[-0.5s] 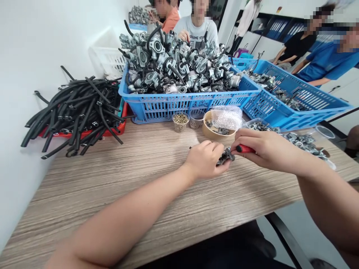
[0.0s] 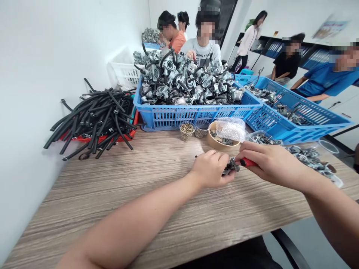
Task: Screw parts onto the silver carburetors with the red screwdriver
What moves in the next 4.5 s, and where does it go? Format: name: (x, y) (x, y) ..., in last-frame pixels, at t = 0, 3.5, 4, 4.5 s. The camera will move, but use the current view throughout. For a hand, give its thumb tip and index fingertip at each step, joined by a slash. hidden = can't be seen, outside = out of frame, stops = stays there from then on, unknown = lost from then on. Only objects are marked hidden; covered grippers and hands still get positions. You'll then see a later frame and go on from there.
red-handled screwdriver: (246, 162) hidden outside hidden
left hand: (234, 171)/(224, 163) (226, 166)/(236, 165) (225, 167)/(236, 165) (224, 166)/(235, 166)

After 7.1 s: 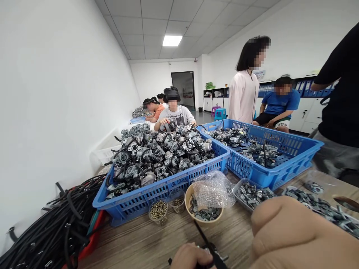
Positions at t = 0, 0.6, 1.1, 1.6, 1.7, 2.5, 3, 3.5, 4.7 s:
red-handled screwdriver: hidden hidden (241, 226) (229, 238) (229, 239) (226, 232) (224, 233) (230, 232) (234, 246)
silver carburetor with black hose: hidden (214, 260) outside outside outside outside outside outside outside

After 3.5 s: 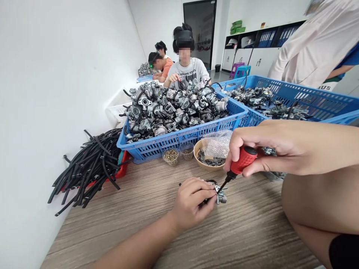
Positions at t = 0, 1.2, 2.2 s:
red-handled screwdriver: (238, 166) (238, 176) (239, 168)
left hand: (216, 197)/(217, 197) (217, 198)/(218, 196) (224, 190)/(224, 170)
right hand: (244, 173)/(236, 163) (235, 183)/(244, 173) (224, 163)/(252, 169)

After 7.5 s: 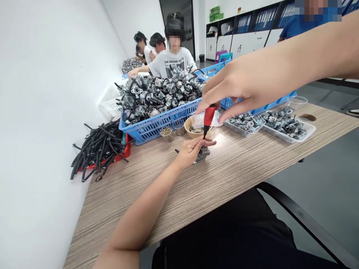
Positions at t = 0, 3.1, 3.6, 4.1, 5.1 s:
left hand: (206, 139)/(214, 143) (206, 140)/(213, 141) (207, 140)/(214, 139) (205, 139)/(212, 138) (206, 142)/(212, 134)

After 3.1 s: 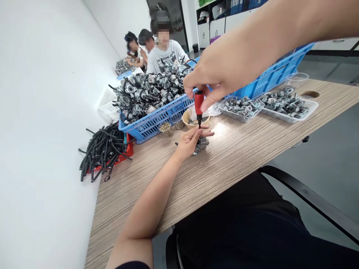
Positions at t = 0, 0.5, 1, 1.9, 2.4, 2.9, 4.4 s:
red-handled screwdriver: hidden hidden (200, 109) (200, 112) (202, 109) (202, 109) (206, 119)
left hand: (203, 129)/(210, 130) (203, 129)/(211, 128) (201, 128)/(209, 127) (202, 131)/(208, 122) (201, 130)/(210, 131) (196, 128)/(204, 129) (202, 145)/(200, 143)

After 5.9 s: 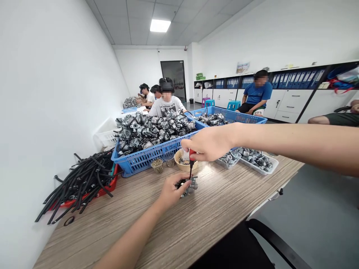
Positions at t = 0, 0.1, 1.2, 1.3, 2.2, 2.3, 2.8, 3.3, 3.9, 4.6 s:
right hand: (190, 159)/(187, 153) (188, 163)/(188, 157) (188, 161)/(192, 155) (186, 160)/(194, 155) (186, 157)/(199, 150) (188, 157)/(196, 148) (193, 162)/(197, 154) (189, 157)/(193, 148) (200, 153)/(196, 152) (185, 159)/(190, 149)

